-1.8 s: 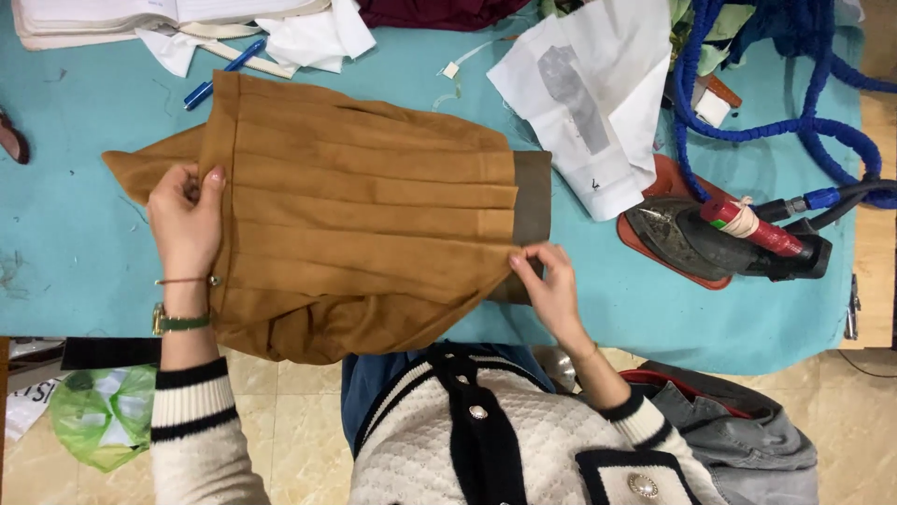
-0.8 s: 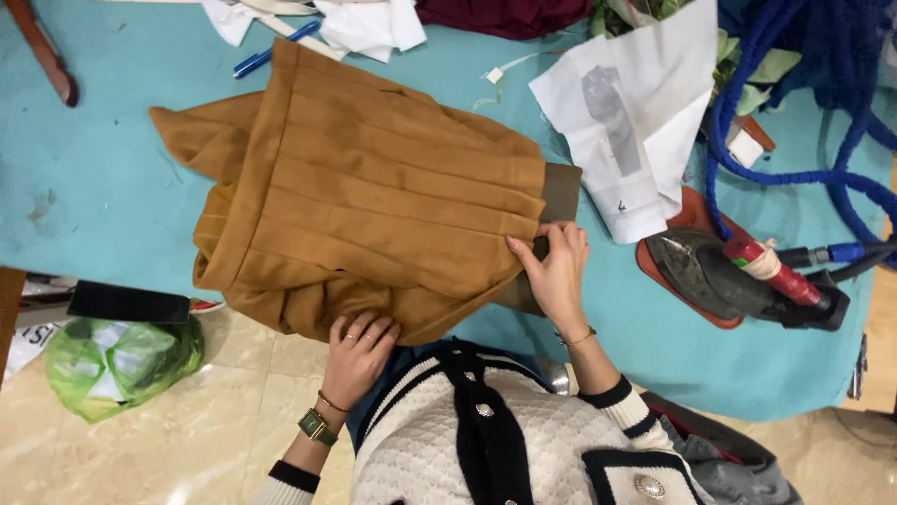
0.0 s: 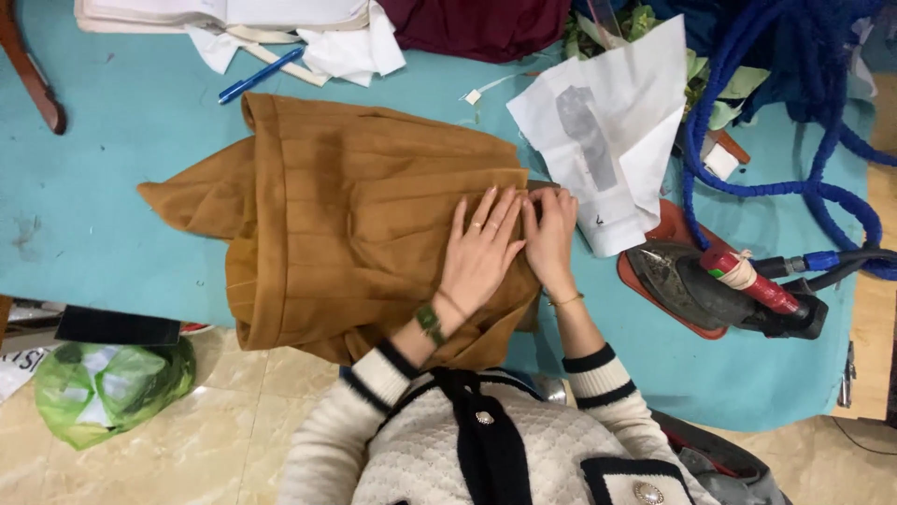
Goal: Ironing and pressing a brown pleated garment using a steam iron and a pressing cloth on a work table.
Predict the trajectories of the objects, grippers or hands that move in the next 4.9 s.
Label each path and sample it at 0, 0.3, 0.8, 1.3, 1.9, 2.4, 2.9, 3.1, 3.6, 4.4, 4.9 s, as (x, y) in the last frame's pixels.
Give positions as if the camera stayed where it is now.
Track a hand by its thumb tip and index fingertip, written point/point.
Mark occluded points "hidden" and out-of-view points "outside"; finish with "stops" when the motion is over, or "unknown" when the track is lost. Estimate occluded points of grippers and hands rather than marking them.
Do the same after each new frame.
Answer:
left hand: (525, 239)/(521, 199) (488, 227)/(472, 190) (506, 233)/(494, 196) (520, 231)/(517, 187) (501, 241)/(513, 222) (523, 249)/(527, 208) (500, 250)/(499, 205) (497, 252)/(498, 205) (457, 245)/(445, 198) (256, 240)/(241, 246) (247, 239)/(236, 248)
right hand: (524, 198)/(528, 202) (524, 200)/(530, 203) (525, 198)/(528, 201) (528, 197)/(528, 191) (526, 215)/(529, 213) (529, 213)/(531, 214) (519, 235)/(528, 203) (475, 260)/(497, 210) (549, 241)/(556, 214) (534, 253)/(541, 241) (513, 296)/(505, 292)

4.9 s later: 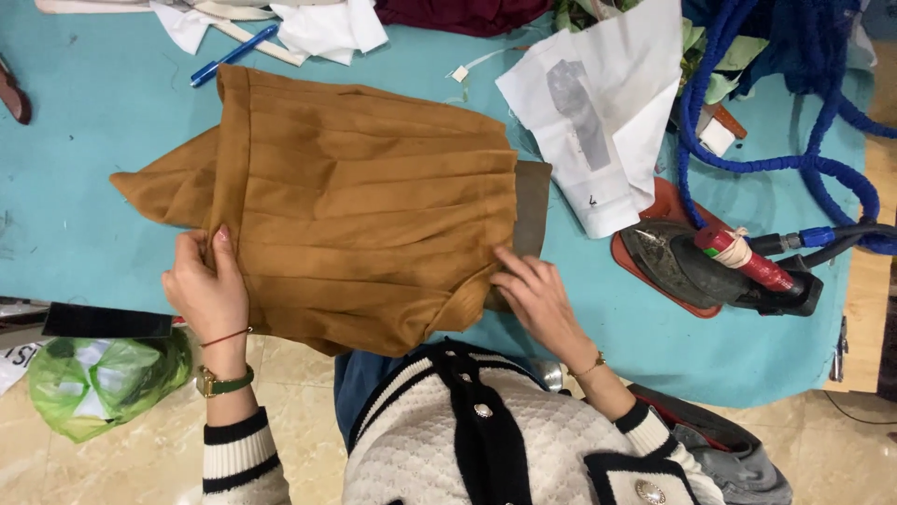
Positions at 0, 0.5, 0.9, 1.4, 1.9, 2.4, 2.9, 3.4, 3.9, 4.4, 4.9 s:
left hand: (223, 233)/(213, 242) (385, 265)/(379, 243) (375, 255)/(366, 255) (368, 268)/(367, 262) (417, 267)/(415, 258) (415, 229)/(395, 231) (414, 225)/(395, 223) (412, 239)/(400, 225) (237, 291)/(208, 290) (220, 223)/(223, 232) (291, 244)/(263, 249)
right hand: (500, 286)/(491, 281) (527, 285)/(516, 281) (526, 273)/(523, 249) (493, 261)/(493, 244) (484, 272)/(495, 257) (496, 228)/(509, 221) (484, 328)/(458, 325) (508, 289)/(501, 280) (485, 261)/(507, 218) (490, 208)/(523, 174) (493, 176)/(498, 152)

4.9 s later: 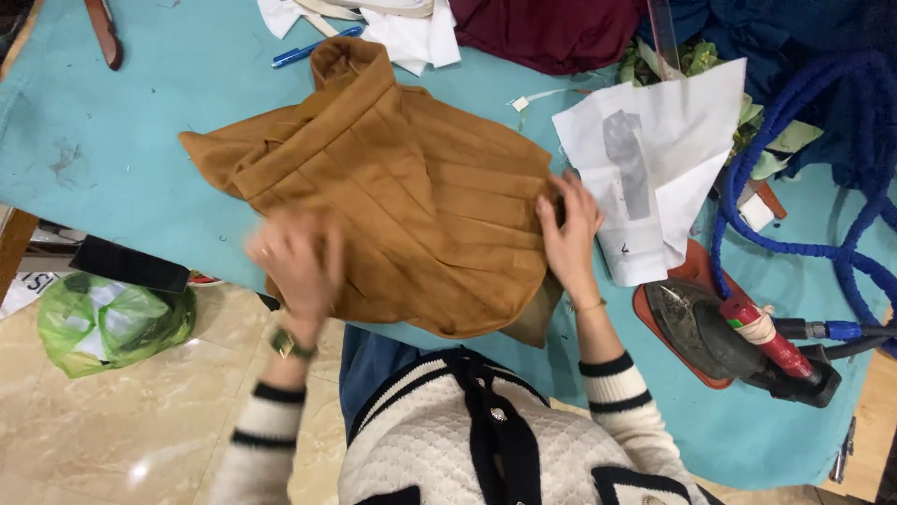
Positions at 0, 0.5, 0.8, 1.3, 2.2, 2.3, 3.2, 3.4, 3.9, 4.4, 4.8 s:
brown pleated skirt: (392, 196) (394, 194) (405, 216) (418, 226) (412, 212) stops
left hand: (337, 224)/(312, 224) (412, 310)/(398, 315) (434, 342)/(438, 348) (370, 259)/(338, 242) (379, 225)/(359, 225) (424, 262)/(424, 256) (468, 295)/(479, 270) (471, 279)/(470, 269) (467, 258)/(450, 258) (511, 257)/(524, 219) (509, 250)/(522, 213)
right hand: (539, 201)/(549, 179) (505, 174)/(512, 178) (529, 163)/(533, 172) (560, 170)/(561, 151) (553, 265)/(564, 245) (520, 308)/(532, 277) (542, 311)/(551, 287) (552, 291)/(558, 271) (548, 263)/(553, 274) (547, 245)/(546, 212) (598, 250)/(596, 222)

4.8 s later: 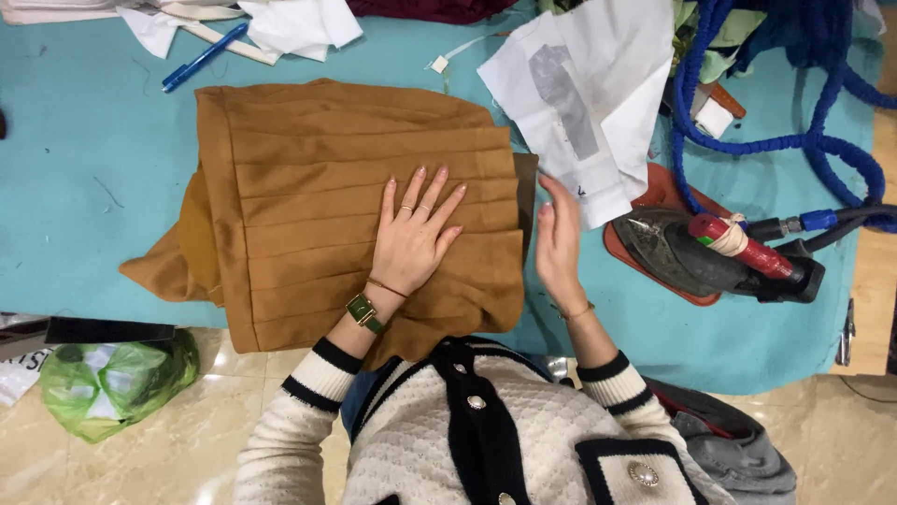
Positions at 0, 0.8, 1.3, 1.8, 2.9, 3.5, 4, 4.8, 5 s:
white pressing cloth: (577, 100) (577, 100) (571, 99) (614, 97) (557, 118) (562, 119) (664, 152) (486, 182) (466, 245)
left hand: (461, 228)/(465, 187) (501, 258)/(507, 212) (512, 221)/(505, 176) (490, 204)/(474, 158) (516, 221)/(516, 174) (512, 193)/(510, 145) (682, 120)/(615, 110) (461, 298)/(466, 309) (520, 363)/(498, 327)
right hand: (550, 207)/(542, 178) (565, 177)/(580, 163) (652, 87)/(649, 96) (693, 74)/(760, 42) (580, 153)/(614, 126) (635, 114)/(637, 129) unknown

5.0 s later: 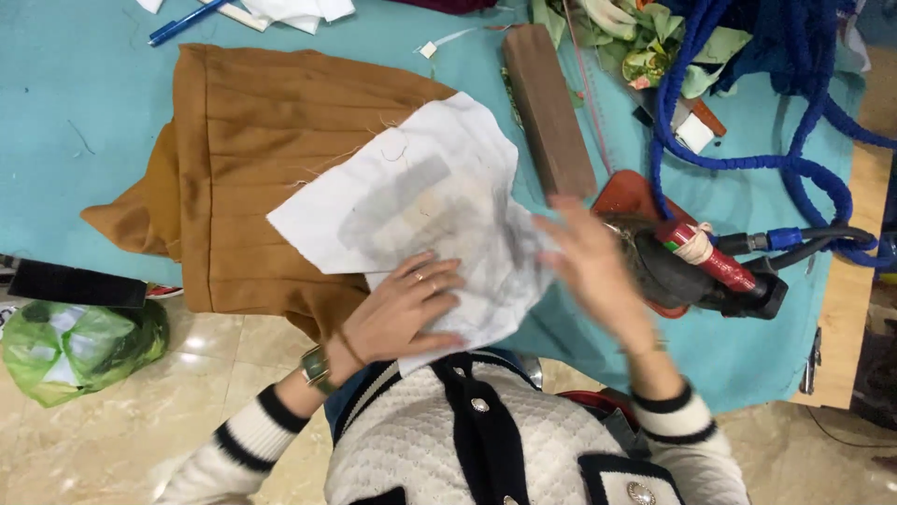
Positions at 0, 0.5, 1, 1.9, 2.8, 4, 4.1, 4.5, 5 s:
white pressing cloth: (428, 217) (424, 207) (426, 195) (425, 210) (397, 204) stops
steam iron with red handle: (687, 267) (687, 267) (687, 267) (678, 262) (506, 189) (504, 148) (511, 133) (509, 217) (462, 172)
left hand: (470, 341)/(453, 304) (484, 273)/(483, 241) (502, 273)/(492, 213) (493, 166)/(489, 134) (258, 297)/(248, 281) (273, 309)/(274, 301) (273, 309)/(274, 303) (289, 227)/(264, 216) (296, 179)/(278, 180)
right hand: (544, 259)/(533, 222) (509, 149)/(504, 128) (480, 80)/(491, 91) (651, 250)/(659, 217) (470, 220)/(491, 185) (459, 163)/(488, 130) (465, 139)/(502, 108) (475, 254)/(488, 202) (416, 205)/(437, 161)

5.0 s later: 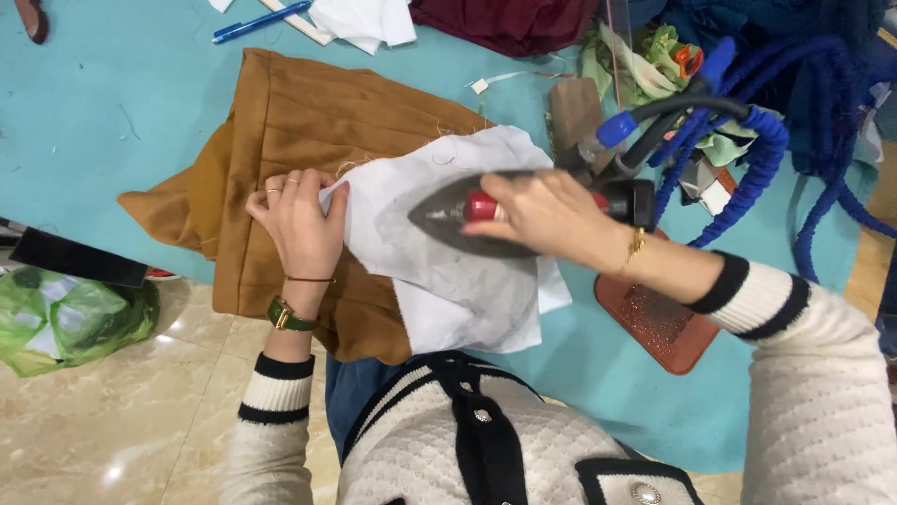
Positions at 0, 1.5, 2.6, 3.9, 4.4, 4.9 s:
white pressing cloth: (448, 238) (450, 241) (457, 239) (467, 233) (463, 228) (450, 215)
steam iron with red handle: (516, 215) (512, 188) (543, 180) (703, 315) stops
brown wooden pressing block: (579, 137) (579, 137) (579, 137) (579, 137) (592, 171) (513, 195)
left hand: (344, 194)/(329, 193) (329, 199)/(320, 200) (329, 198)/(318, 201) (332, 196)/(320, 197) (342, 200)/(325, 191) (421, 220)/(410, 171)
right hand: (469, 241)/(492, 200) (465, 172)/(484, 148) (498, 160)/(522, 144) (678, 245)/(687, 231) (560, 184)/(603, 138) (481, 227)/(514, 178)

